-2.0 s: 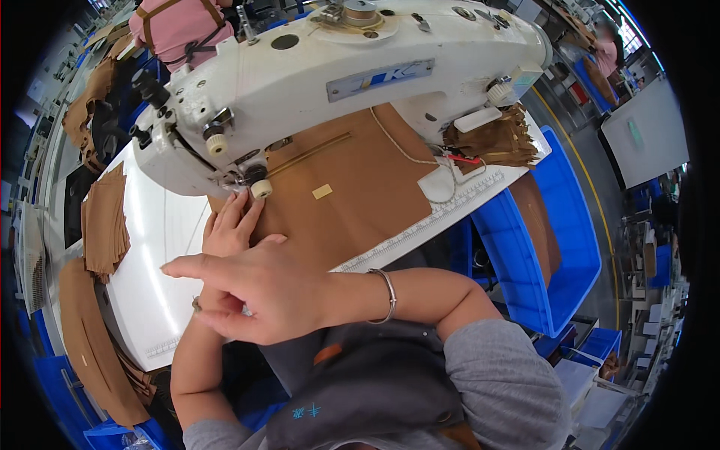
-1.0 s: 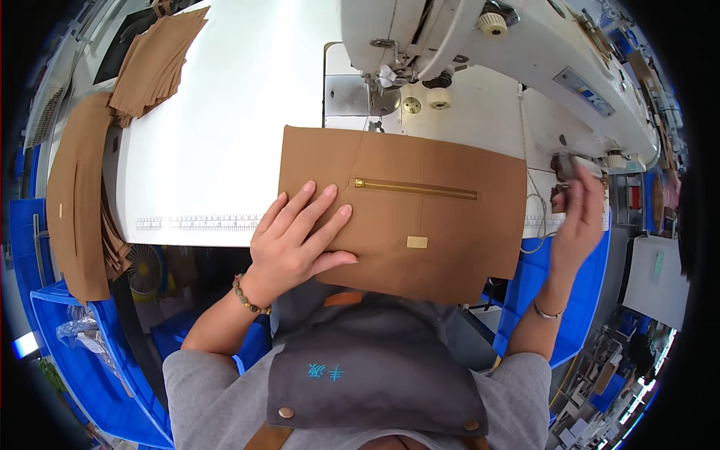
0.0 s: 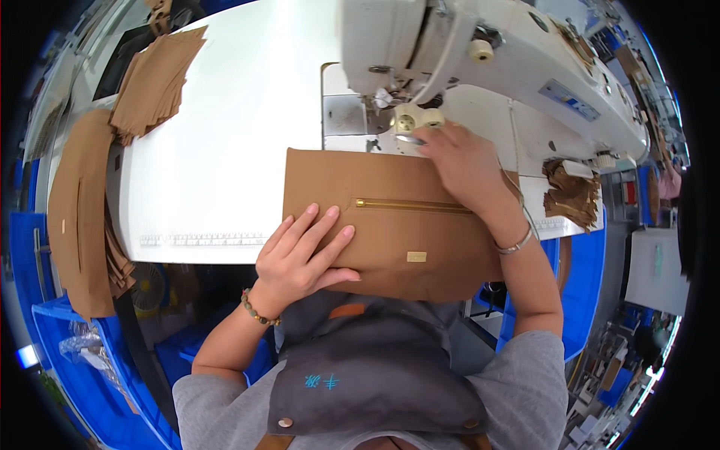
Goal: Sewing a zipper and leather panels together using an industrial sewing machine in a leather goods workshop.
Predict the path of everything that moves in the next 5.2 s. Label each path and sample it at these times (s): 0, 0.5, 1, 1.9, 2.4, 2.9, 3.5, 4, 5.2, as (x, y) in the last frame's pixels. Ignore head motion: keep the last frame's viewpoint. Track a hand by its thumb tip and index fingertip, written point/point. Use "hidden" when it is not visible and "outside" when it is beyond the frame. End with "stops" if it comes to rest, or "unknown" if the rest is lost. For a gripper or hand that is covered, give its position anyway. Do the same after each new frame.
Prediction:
brown leather panel with sewn-in zipper: (399, 225) (389, 225) (481, 209) (563, 270) stops
red-handled thread snips on a cord: (419, 142) (526, 188) (542, 219) stops
brown zipper with gold teeth: hidden hidden hidden hidden (571, 207) (412, 232) (424, 224) (423, 225) (415, 208)
left hand: (358, 273)/(349, 226) (347, 280)/(329, 228) (311, 270)/(293, 217) (313, 259)/(299, 214) (334, 264)/(316, 226) (331, 195)/(331, 155) (362, 99)/(369, 91) (333, 134)/(357, 120) (323, 65)/(324, 51)
right hand: (425, 157)/(424, 144) (510, 192)/(521, 180) (549, 246)/(559, 239) (590, 236)/(594, 234) (600, 210)/(603, 202) (431, 209)/(418, 198) (422, 198)/(420, 185) (423, 200)/(418, 185) (427, 165)/(413, 140)

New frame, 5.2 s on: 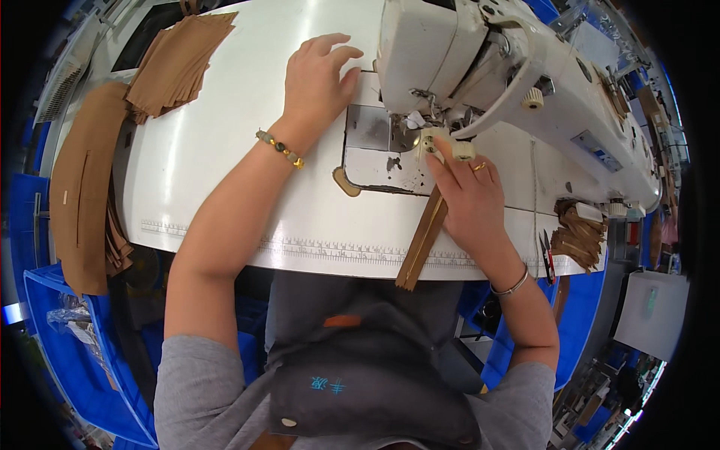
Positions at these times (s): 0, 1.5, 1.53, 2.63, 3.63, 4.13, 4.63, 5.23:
brown zipper with gold teeth: (426, 231) (428, 241) (429, 241) (417, 244) (404, 238) (445, 250) (436, 222) (439, 228)
small brown rectangular lining piece: hidden (185, 47) (186, 46) (179, 51) (284, 191) (397, 230) (392, 219) (398, 231)
left hand: (353, 70)/(355, 56) (169, 71)/(167, 60) (170, 71)/(168, 59) (162, 83)/(160, 72) (254, 196)/(247, 186) (364, 240)/(353, 221) (351, 182)/(358, 171) (364, 199)/(382, 166)
right hand: (444, 189)/(434, 162) (446, 201)/(432, 175) (446, 201)/(432, 175) (443, 212)/(430, 180) (436, 204)/(428, 174) (442, 206)/(424, 184) (425, 178)/(402, 161) (414, 177)/(392, 156)

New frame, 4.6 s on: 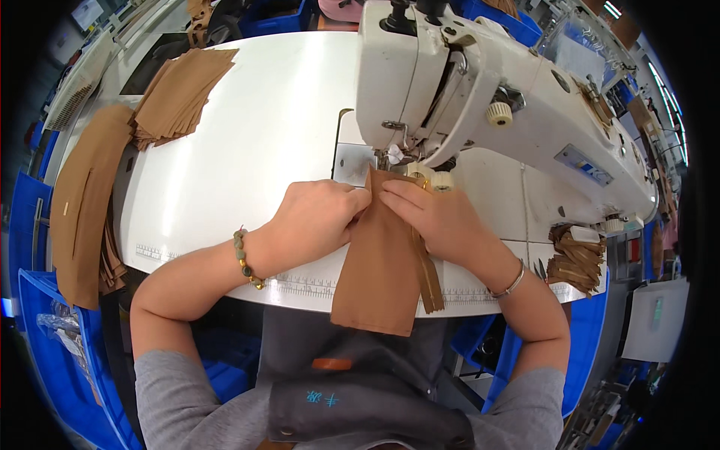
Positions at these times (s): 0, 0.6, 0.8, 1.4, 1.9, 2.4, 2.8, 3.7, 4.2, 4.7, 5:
brown zipper with gold teeth: (425, 259) (427, 264) (426, 260) (426, 264) (428, 256) (427, 250) (419, 311) (423, 330) (401, 246) (395, 244) (390, 242)
small brown rectangular lining piece: (380, 256) (385, 269) (388, 270) (388, 268) (390, 253) (396, 244) (401, 233) (404, 237) (401, 245) stops
left hand: (339, 221)/(346, 209) (351, 237)/(370, 204) (361, 244)/(380, 198) (360, 245)/(380, 198) (361, 228)/(377, 183) (347, 268)/(366, 248) (362, 334)/(368, 308) (374, 261)/(379, 203) (379, 267)/(376, 207) (381, 267)/(373, 183) (381, 268)/(372, 190)
right hand: (413, 215)/(390, 198) (402, 214)/(378, 193) (414, 216)/(393, 197) (405, 225)/(390, 207) (406, 212)/(392, 193) (407, 206)/(387, 191) (400, 290)/(384, 270) (415, 312)/(405, 285) (404, 228)/(392, 208) (395, 231)/(384, 209) (392, 224)/(388, 200)

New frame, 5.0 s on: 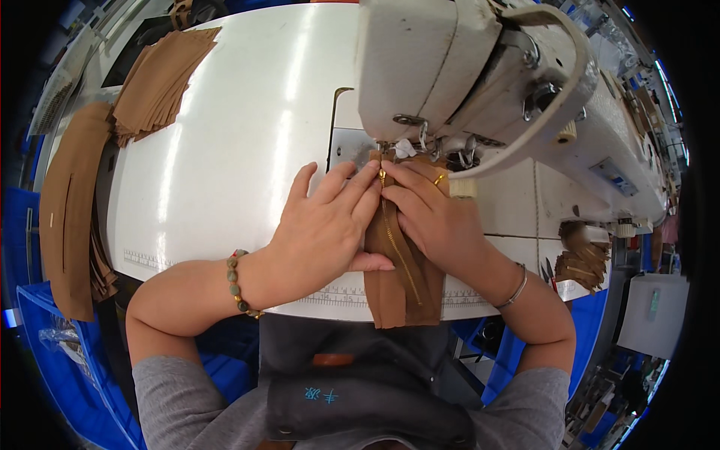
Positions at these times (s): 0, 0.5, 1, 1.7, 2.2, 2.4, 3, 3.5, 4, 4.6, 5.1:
small brown rectangular lining piece: (406, 244) (406, 245) (405, 246) (403, 243) (407, 248) (408, 247) (410, 245) (418, 235) (417, 237) (418, 235) (413, 246)
left hand: (384, 267)/(373, 181) (383, 265)/(371, 181) (381, 265)/(369, 182) (386, 258)/(371, 177) (390, 263)/(380, 185) (391, 261)/(379, 182) (390, 258)/(379, 179) (373, 297)/(389, 242) (362, 294)/(381, 265) (366, 302)/(383, 275) (362, 306)/(382, 281)
right hand: (395, 218)/(392, 193) (389, 224)/(393, 195) (388, 225)/(389, 194) (391, 228)/(393, 182) (397, 232)/(399, 187) (398, 230)/(400, 184) (401, 224)/(401, 180) (402, 292)/(401, 278) (381, 316)/(383, 308) (386, 321)/(384, 314) (391, 257)/(399, 231)

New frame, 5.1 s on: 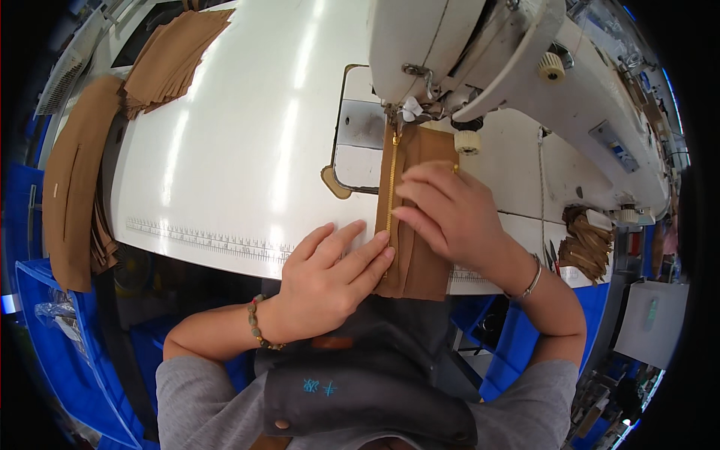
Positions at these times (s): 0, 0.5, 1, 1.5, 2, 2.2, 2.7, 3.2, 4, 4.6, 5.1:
brown zipper with gold teeth: (391, 202) (389, 203) (389, 209) (395, 214) (393, 208) (391, 206) (415, 219) (406, 221) (390, 226) (389, 203) (392, 208)
small brown rectangular lining piece: (419, 216) (414, 211) (414, 215) (419, 215) (417, 210) (415, 212) (442, 275) (444, 279) hidden hidden hidden
brown leather panel with slot and gold label: (72, 183) (72, 183) (72, 183) (69, 184) (57, 148) (157, 173) (369, 281) (364, 272) (360, 245) (358, 214) (359, 211)
left hand: (364, 278)/(387, 251) (360, 283)/(383, 256) (363, 298)/(377, 282) (106, 178)/(87, 163) (48, 165)/(47, 163) (138, 210)/(147, 165) (419, 294)/(434, 236) (382, 204)/(389, 147) (373, 137)/(376, 108) (370, 156)/(366, 119) (374, 194)/(383, 145)
right hand: (396, 227)/(405, 200) (384, 231)/(388, 163) (385, 247)/(393, 164) (395, 244)/(398, 157) (390, 243)/(398, 158) (386, 247)/(396, 161) (395, 216)/(399, 172) (390, 231)/(394, 162) (389, 240)/(398, 165) (394, 230)/(390, 163) (404, 225)/(392, 168)

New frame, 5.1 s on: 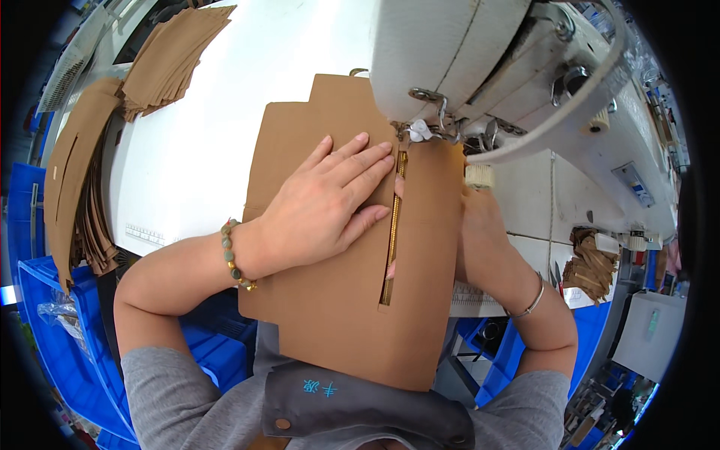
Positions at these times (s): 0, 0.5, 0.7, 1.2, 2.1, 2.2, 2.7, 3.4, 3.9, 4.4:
small brown rectangular lining piece: hidden hidden hidden (450, 296) (447, 291) (448, 293) (450, 290) (451, 288) (450, 286) (452, 277)
right hand: (407, 242)/(397, 183) (410, 235)/(401, 184) (412, 233)/(402, 184) (411, 236)/(401, 186) (425, 199)/(437, 168) (404, 217)/(414, 172) (400, 219)/(409, 168) (402, 218)/(423, 164) (413, 202)/(437, 164) (490, 134)/(486, 129)

